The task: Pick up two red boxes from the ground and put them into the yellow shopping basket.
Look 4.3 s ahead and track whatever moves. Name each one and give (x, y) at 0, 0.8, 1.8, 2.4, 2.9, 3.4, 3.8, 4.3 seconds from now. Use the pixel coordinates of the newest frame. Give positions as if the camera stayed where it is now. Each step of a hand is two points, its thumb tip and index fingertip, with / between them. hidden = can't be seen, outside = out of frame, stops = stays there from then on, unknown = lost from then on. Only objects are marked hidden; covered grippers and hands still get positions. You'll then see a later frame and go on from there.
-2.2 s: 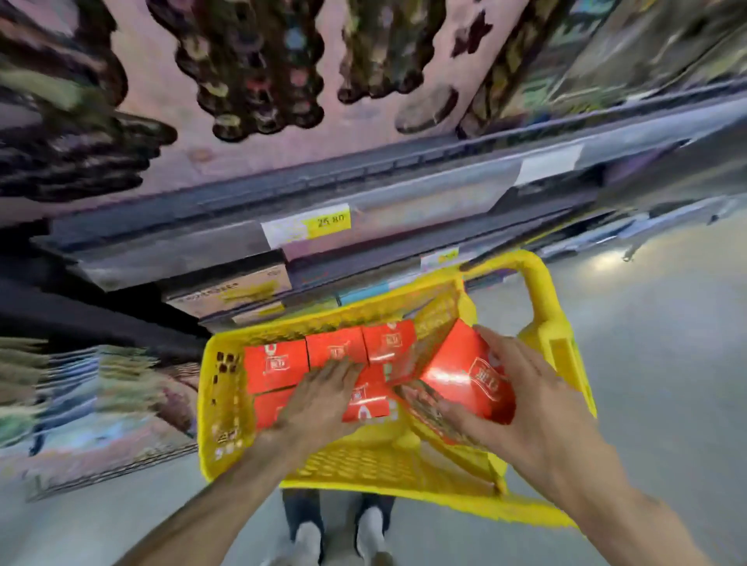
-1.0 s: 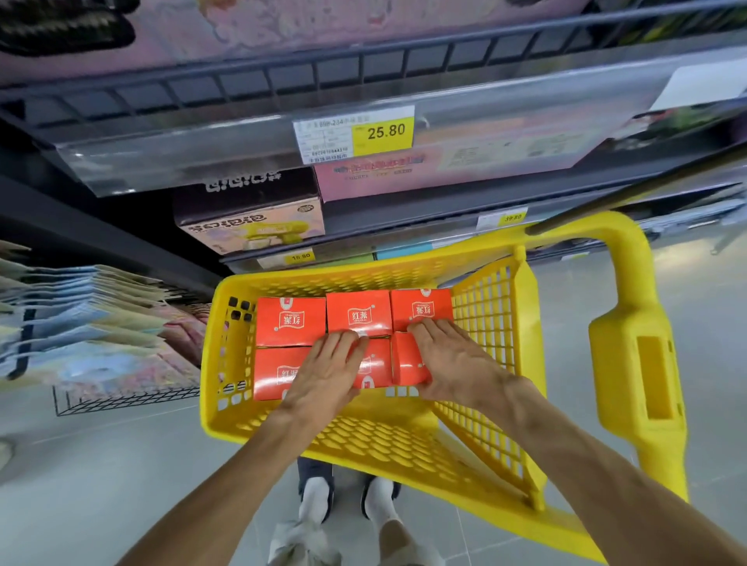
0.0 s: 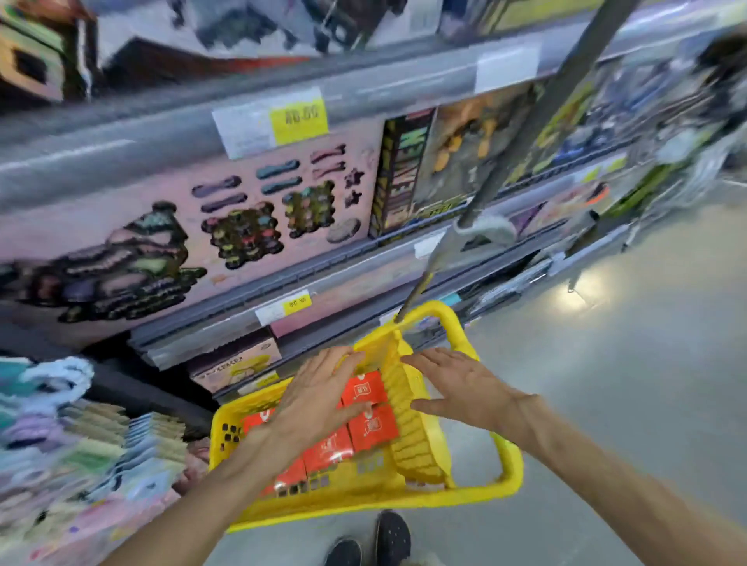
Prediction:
left hand: (373, 404)/(364, 352) outside outside outside outside outside outside outside
right hand: (411, 402)/(404, 354) outside outside outside outside outside outside outside

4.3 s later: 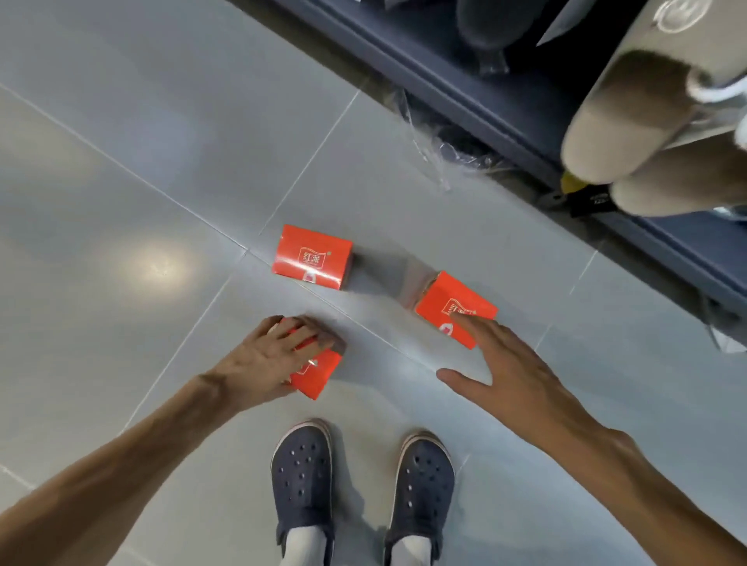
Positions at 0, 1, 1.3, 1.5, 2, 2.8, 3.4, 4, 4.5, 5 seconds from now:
red box: (313, 365) (411, 379) hidden hidden hidden hidden hidden hidden hidden hidden
red box: (453, 308) (635, 311) hidden hidden hidden hidden hidden hidden hidden hidden
left hand: (294, 391)/(328, 340) (438, 475)/(431, 303) unknown
right hand: (442, 372)/(456, 311) (694, 389)/(744, 255) unknown

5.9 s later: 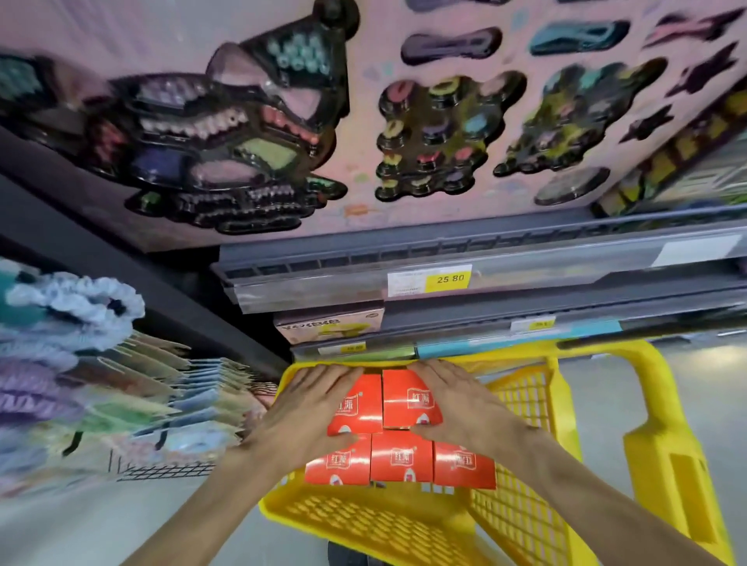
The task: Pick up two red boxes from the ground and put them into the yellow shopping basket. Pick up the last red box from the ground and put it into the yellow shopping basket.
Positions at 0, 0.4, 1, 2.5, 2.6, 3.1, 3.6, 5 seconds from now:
right hand: (409, 423)/(409, 354) (421, 431)/(425, 351) unknown

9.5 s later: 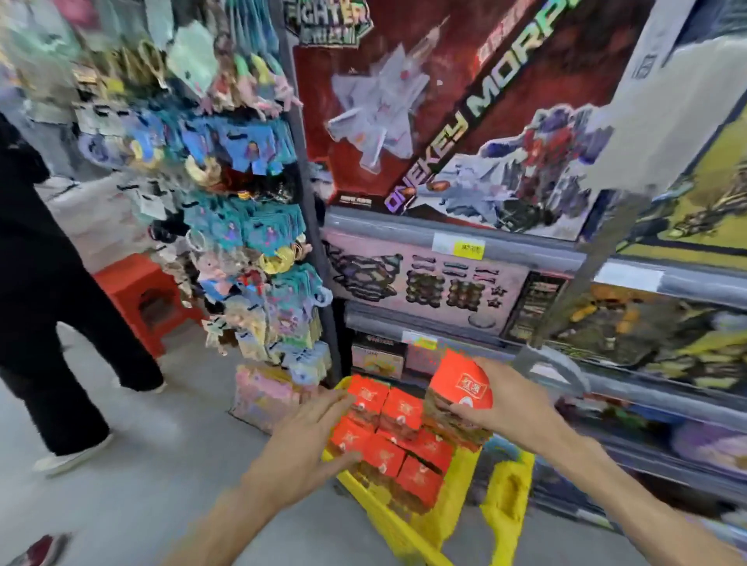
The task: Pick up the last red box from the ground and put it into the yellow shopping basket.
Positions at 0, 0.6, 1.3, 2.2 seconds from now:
red box: (460, 397) (432, 394) (435, 410) (435, 423)
left hand: (364, 451)/(355, 395) (347, 384)/(350, 355) (359, 408)/(362, 380) (370, 418)/(373, 394)
right hand: (450, 409)/(464, 358) (423, 407)/(440, 377) (428, 425)/(442, 398) (426, 434)/(439, 404)

